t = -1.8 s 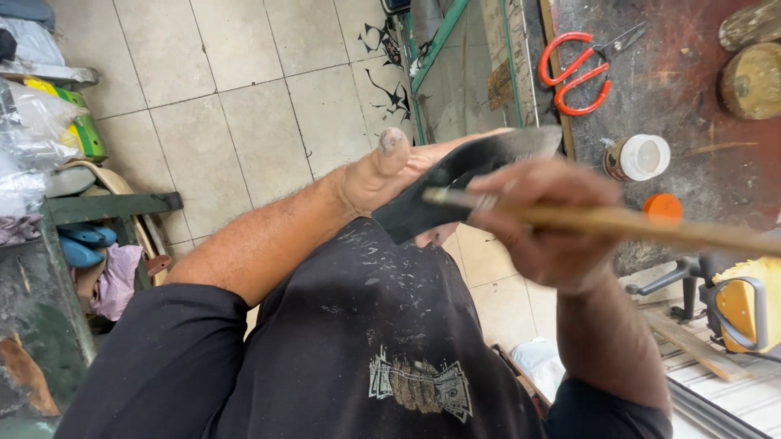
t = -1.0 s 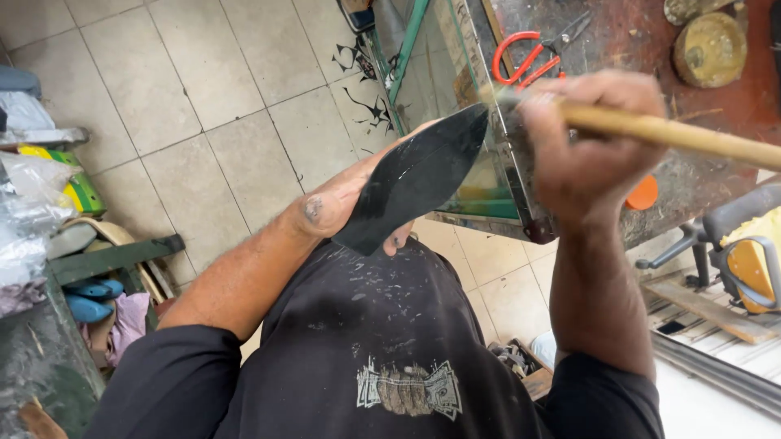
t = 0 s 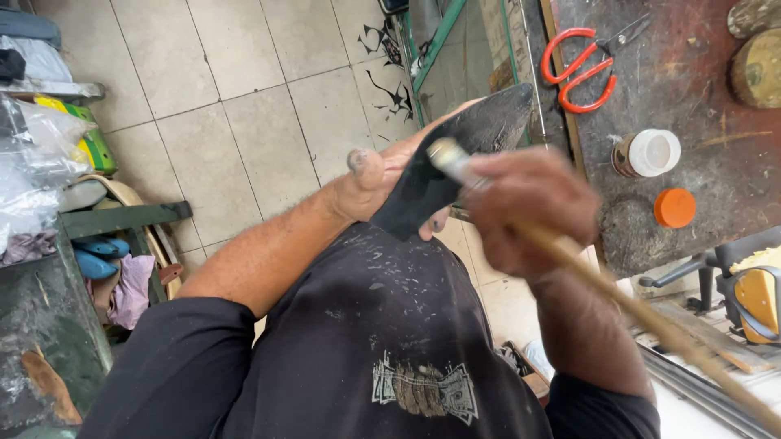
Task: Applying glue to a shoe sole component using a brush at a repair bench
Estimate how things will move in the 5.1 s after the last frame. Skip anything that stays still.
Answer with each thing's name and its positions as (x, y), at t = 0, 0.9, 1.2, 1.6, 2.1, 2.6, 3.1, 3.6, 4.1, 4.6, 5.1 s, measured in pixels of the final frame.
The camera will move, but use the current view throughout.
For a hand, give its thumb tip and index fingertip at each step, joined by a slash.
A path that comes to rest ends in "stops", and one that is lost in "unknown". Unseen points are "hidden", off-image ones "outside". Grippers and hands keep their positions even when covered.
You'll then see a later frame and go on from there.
black rubber shoe sole: (445, 156) (455, 161) (462, 164) (427, 150) (450, 159) (516, 163) (483, 162) (403, 144) (425, 158) (472, 169) (494, 183)
long wooden-handled glue brush: (574, 266) (653, 170) (746, 162) outside outside (710, 215) (679, 205) (619, 244) (578, 310) (650, 321) (690, 324)
left hand: (362, 157)/(472, 108) (343, 199)/(472, 116) (381, 214)/(466, 123) (399, 198)/(426, 150) (425, 211)/(446, 158) (492, 219)/(514, 148) (424, 213)/(474, 132) (326, 197)/(425, 118) (331, 200)/(422, 134) (387, 220)/(458, 143) (399, 233)/(479, 156)
right hand: (496, 175)/(492, 191) (561, 126)/(591, 125) (651, 90)/(669, 105) (685, 156)/(695, 146) (725, 158)/(746, 153) (631, 219)/(668, 205) (566, 171)/(585, 175) (502, 200)/(510, 206) (470, 240)/(471, 260) (552, 238)/(562, 251) (587, 235)/(603, 256)

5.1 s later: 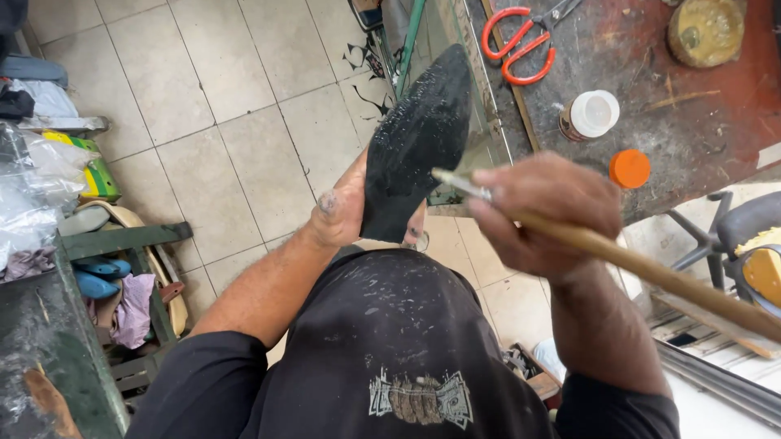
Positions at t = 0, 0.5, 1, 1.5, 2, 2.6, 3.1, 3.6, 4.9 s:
black rubber shoe sole: (417, 143) (425, 173) (416, 185) (411, 181) (407, 185) (397, 150) (412, 163) (399, 162) (388, 214)
long wooden-handled glue brush: (598, 246) (619, 186) (614, 193) (609, 150) (602, 113) (566, 231) (563, 173) (577, 209) (512, 82)
left hand: (328, 193)/(407, 123) (339, 218)/(420, 142) (332, 231)/(414, 150) (339, 237)/(420, 150) (331, 227)/(418, 145) (331, 185)/(393, 112) (358, 190)/(414, 128) (332, 204)/(397, 128) (339, 213)/(429, 191)
right hand: (500, 177)/(516, 194) (513, 145)/(534, 149) (515, 152)/(521, 156) (501, 137)/(515, 154) (511, 99)/(530, 102) (462, 203)/(464, 214) (464, 140)/(467, 162) (498, 140)/(506, 156) (492, 143)/(503, 137)

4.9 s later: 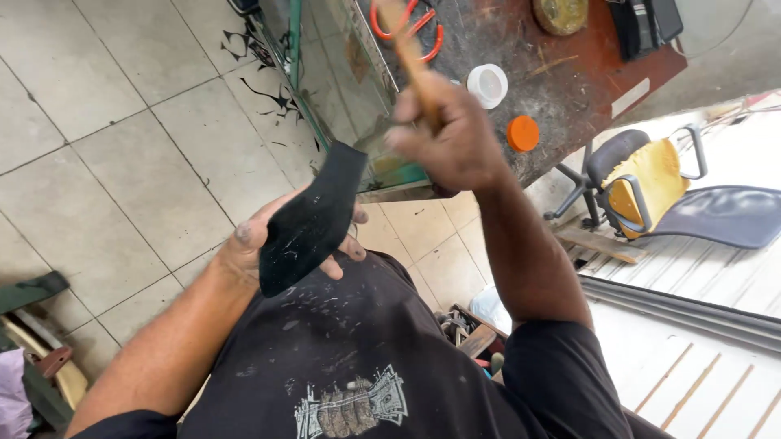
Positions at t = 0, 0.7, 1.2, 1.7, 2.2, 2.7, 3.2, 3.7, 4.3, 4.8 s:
black rubber shoe sole: (311, 223) (291, 164) (303, 161) (327, 171) (304, 183) (302, 197) (289, 198) (289, 203) (297, 189) (289, 204)
long wooden-handled glue brush: (412, 67) (628, 72) (593, 78) (492, 115) (483, 101) (445, 106) (463, 82) (459, 63) (414, 221) (406, 121)
left hand: (254, 236)/(350, 189) (211, 155)/(305, 118) (245, 153)/(314, 115) (254, 152)/(344, 104) (209, 159)/(346, 117) (203, 150)/(352, 139) (161, 181)/(330, 120) (175, 205)/(328, 131) (185, 165)/(309, 118) (177, 169)/(324, 135)
right hand: (405, 132)/(413, 124) (509, 82)/(508, 78) (544, 79)/(555, 75) (401, 133)/(412, 113) (392, 99)/(412, 91) (346, 134)/(371, 112) (372, 74)/(397, 63) (362, 75)/(392, 56) (309, 189)/(338, 186) (315, 132)/(335, 128)

